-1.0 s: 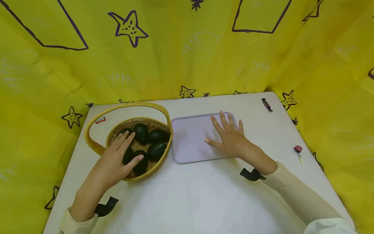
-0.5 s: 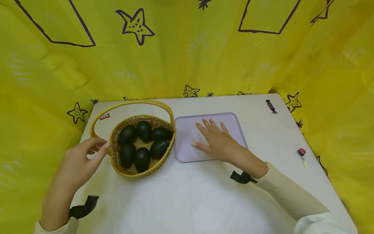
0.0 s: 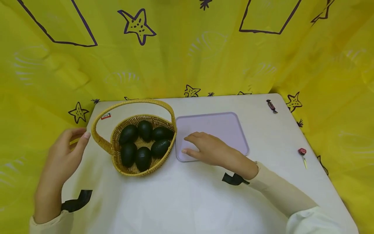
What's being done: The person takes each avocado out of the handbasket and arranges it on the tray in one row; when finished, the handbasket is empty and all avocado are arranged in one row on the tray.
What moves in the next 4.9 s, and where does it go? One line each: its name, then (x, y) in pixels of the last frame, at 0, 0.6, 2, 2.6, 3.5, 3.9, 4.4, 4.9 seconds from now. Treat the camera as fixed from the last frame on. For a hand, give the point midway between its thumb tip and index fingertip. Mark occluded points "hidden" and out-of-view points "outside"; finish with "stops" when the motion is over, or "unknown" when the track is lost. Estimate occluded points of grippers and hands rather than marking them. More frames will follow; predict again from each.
right hand: (187, 146) (168, 150) (160, 147) (163, 146) (163, 148) (163, 147) (164, 147) (163, 144)

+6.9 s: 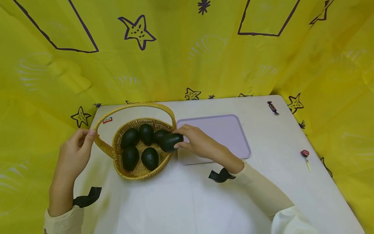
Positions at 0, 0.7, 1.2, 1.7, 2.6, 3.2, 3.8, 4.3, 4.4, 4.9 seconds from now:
dark green avocado: (172, 142) (185, 137) (192, 130) (190, 127) (186, 123) stops
right hand: (176, 141) (192, 136) (199, 129) (197, 125) (193, 121) stops

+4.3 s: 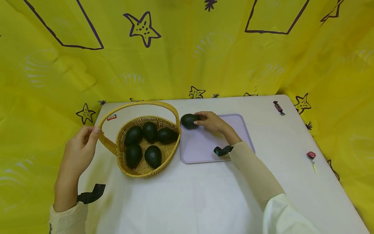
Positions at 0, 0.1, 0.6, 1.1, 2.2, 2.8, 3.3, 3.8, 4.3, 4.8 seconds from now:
right hand: (197, 119) (197, 119) (198, 119) (198, 116) (187, 128) (174, 137) (164, 144) (158, 146) (155, 149) (155, 150)

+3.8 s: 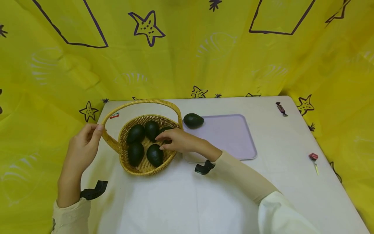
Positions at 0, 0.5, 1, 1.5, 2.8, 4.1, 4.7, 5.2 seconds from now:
right hand: (160, 145) (157, 147) (157, 149) (153, 150) (157, 151) (163, 155) (159, 153) (158, 151)

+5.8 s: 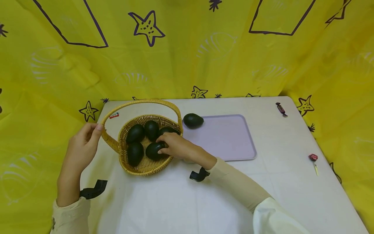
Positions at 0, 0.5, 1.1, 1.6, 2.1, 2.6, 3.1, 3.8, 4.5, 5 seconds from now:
dark green avocado: (156, 151) (157, 148) (177, 144) (201, 131) (214, 122) (214, 119) (216, 119) stops
right hand: (159, 147) (163, 145) (187, 142) (211, 129) (224, 120) (224, 118) (225, 116) (224, 117) (223, 119) (221, 116)

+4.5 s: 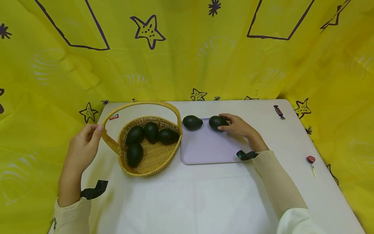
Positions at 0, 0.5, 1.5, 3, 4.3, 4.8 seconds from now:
dark green avocado: (168, 136) (168, 136) (168, 136) (168, 136) (163, 138) (161, 140)
right hand: (222, 121) (220, 118) (217, 114) (165, 144) (169, 135) (166, 135)

